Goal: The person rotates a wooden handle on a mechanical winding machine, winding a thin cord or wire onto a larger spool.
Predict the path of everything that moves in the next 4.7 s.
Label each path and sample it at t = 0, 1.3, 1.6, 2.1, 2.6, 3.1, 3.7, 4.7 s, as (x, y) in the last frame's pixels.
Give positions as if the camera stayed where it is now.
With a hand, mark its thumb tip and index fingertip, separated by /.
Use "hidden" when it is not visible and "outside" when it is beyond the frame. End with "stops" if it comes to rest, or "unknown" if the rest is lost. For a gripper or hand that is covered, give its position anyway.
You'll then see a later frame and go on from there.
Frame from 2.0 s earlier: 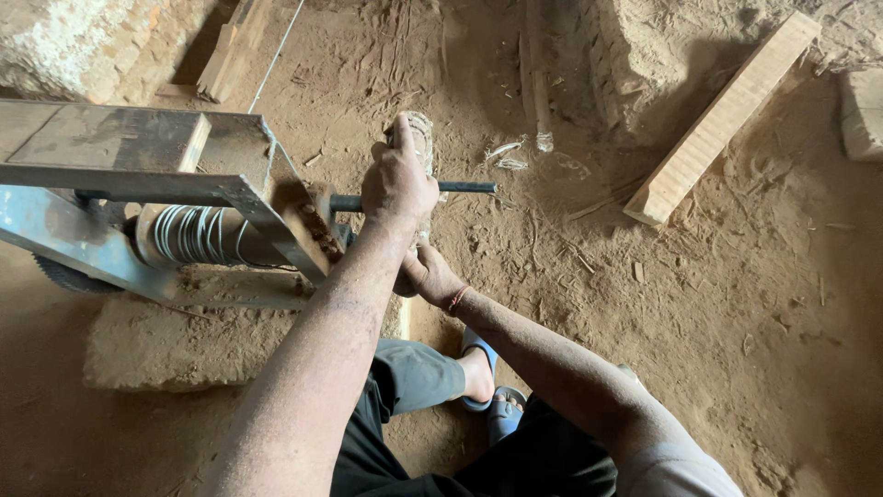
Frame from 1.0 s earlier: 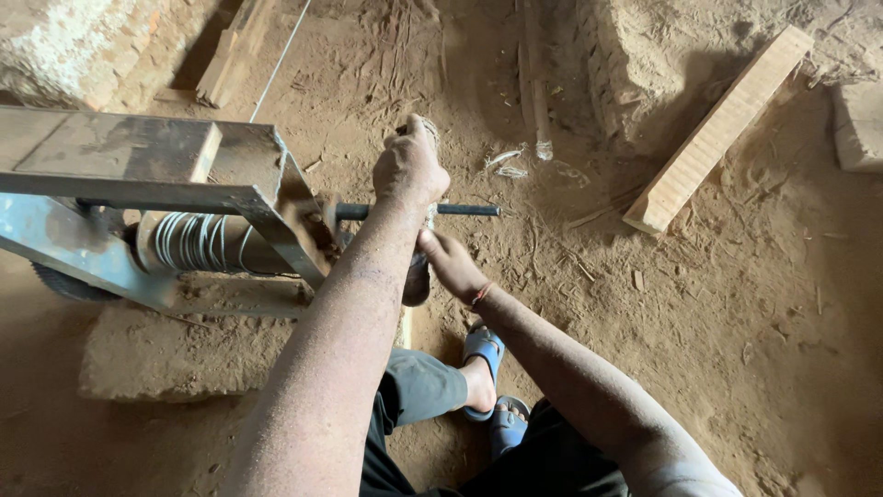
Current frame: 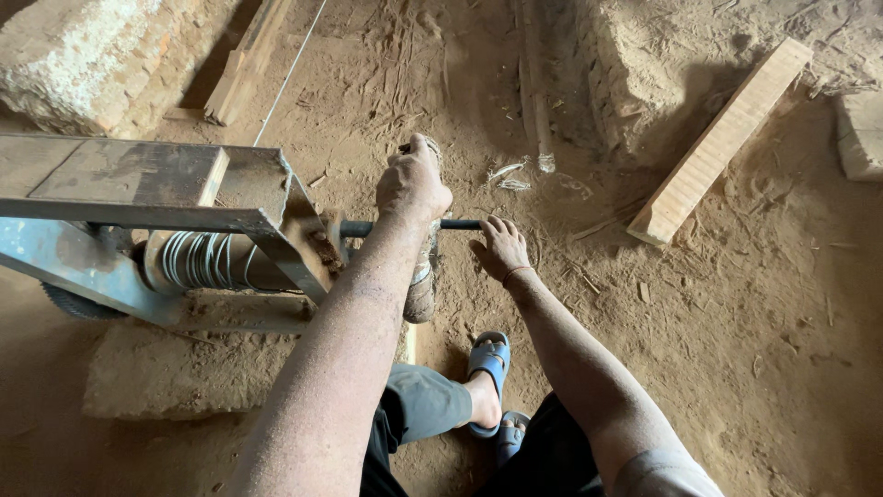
left hand: (434, 193)/(409, 134) (432, 170)/(419, 145) (435, 171)/(422, 147) stops

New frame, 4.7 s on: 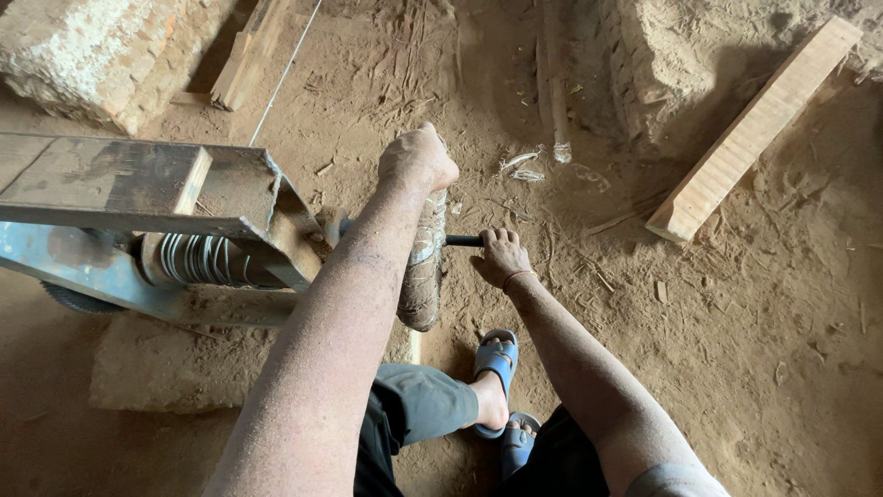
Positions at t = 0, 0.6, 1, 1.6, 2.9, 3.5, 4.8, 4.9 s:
left hand: (436, 173)/(424, 143) (436, 172)/(424, 144) (435, 173)/(425, 150) (437, 166)/(428, 155) (443, 160)/(427, 146) (434, 223)/(410, 154) (429, 198)/(411, 143) (429, 196)/(413, 144)
right hand: (473, 260)/(483, 236) (472, 260)/(483, 235) (472, 261)/(482, 236) (472, 262)/(483, 239) (465, 256)/(484, 251) (465, 257)/(485, 248) (459, 279)/(479, 272) (460, 281)/(480, 274)

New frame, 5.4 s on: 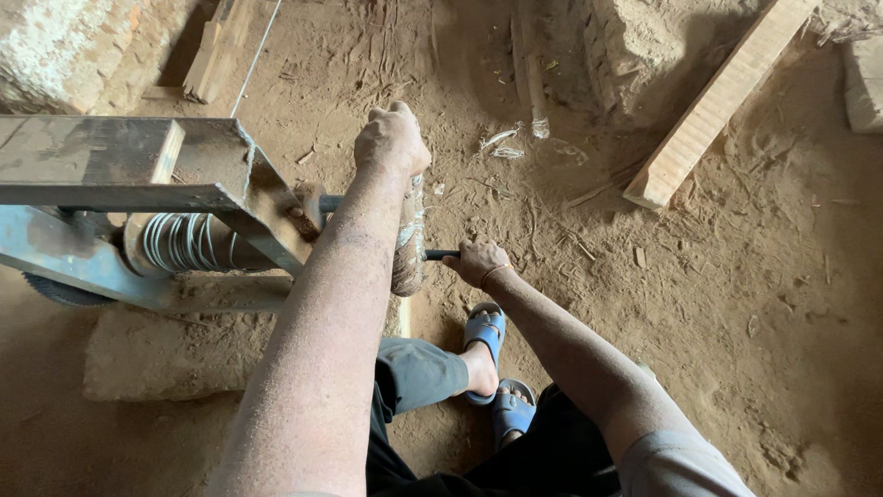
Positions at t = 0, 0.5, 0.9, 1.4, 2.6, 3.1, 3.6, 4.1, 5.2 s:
left hand: (409, 153)/(389, 114) (407, 147)/(392, 114) (408, 143)/(396, 126) (406, 150)/(392, 119) (408, 141)/(402, 132) (409, 144)/(404, 137) (413, 114)/(408, 94) (412, 182)/(398, 116) (411, 164)/(392, 114)
right hand: (442, 260)/(464, 256) (442, 265)/(463, 264) (441, 267)/(465, 268) (439, 266)/(464, 267) (432, 266)/(458, 271) (432, 270)/(459, 276) (431, 271)/(461, 279) (429, 271)/(461, 278) (434, 280)/(458, 283)

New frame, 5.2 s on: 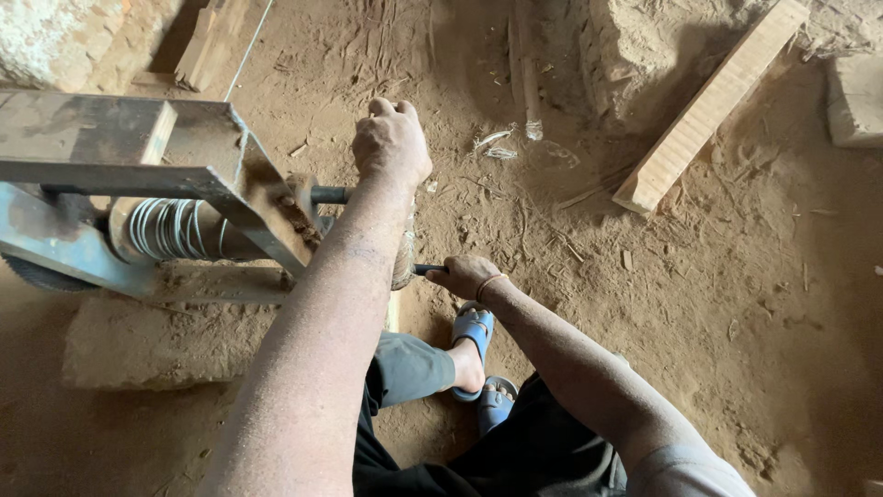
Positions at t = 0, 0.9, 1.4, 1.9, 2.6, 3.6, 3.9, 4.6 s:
left hand: (407, 159)/(389, 108) (407, 139)/(394, 121) (404, 140)/(392, 125) (403, 135)/(393, 125) (406, 136)/(398, 128) (404, 128)/(399, 124) (414, 115)/(408, 94) (405, 164)/(389, 112)

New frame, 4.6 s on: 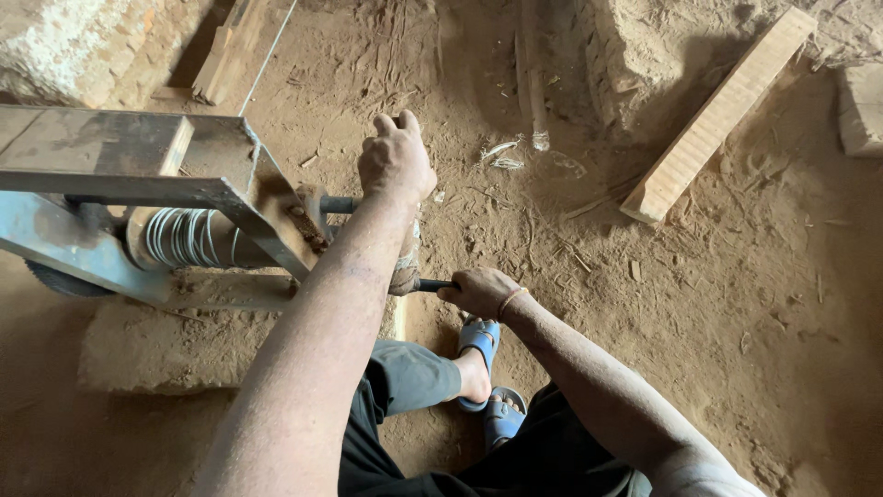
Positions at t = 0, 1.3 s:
left hand: (413, 171)/(398, 121) (416, 151)/(403, 122)

